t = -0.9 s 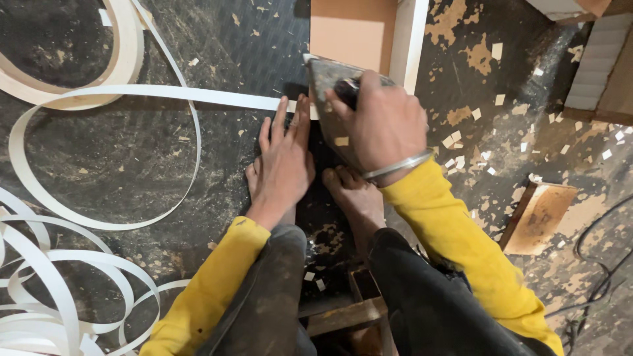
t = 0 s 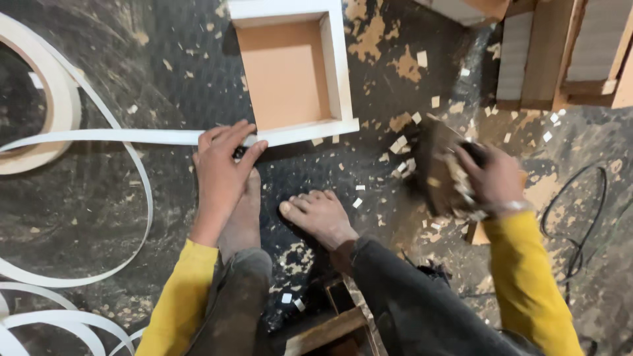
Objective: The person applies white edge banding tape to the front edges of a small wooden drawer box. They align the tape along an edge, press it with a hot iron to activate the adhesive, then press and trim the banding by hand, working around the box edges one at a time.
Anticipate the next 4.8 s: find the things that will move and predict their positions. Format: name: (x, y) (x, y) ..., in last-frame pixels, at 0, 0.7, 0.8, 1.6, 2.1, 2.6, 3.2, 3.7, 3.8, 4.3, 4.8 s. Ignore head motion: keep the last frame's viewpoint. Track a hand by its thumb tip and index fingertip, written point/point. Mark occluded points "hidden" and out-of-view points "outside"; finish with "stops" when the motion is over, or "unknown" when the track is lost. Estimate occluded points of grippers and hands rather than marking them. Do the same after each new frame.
clothes iron with black handle: (450, 168) (507, 212) stops
white edge banding strip: (124, 135) (113, 135) (106, 135) (48, 160) (72, 123) stops
left hand: (265, 148)/(254, 132) (250, 143)/(249, 133) (248, 141)/(242, 136) (204, 138)/(199, 133) (302, 144)/(302, 120) (295, 144)/(300, 127) (264, 88)/(262, 82) (269, 82)/(265, 93) (269, 80)/(267, 90) (291, 86)/(283, 84) (261, 89)/(255, 88)
right hand: (298, 216)/(287, 208) (309, 157)/(310, 133) (284, 148)/(284, 124) (264, 144)/(262, 130) (334, 139)/(334, 121) (339, 135)/(331, 120) (275, 92)/(291, 53) (358, 82)/(361, 50) (377, 81)/(357, 51) (330, 71)/(336, 55) (314, 62)/(345, 31)

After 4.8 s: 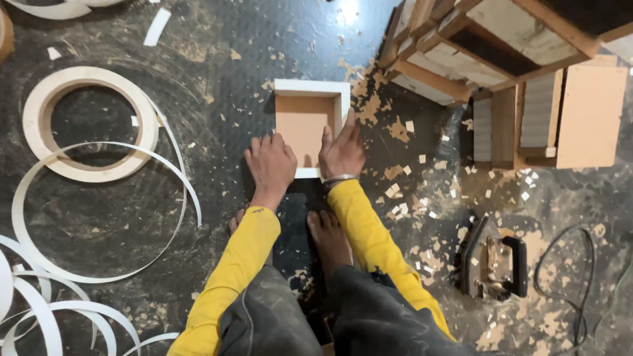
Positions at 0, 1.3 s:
right hand: (327, 127)/(352, 108) (353, 171)/(356, 172)

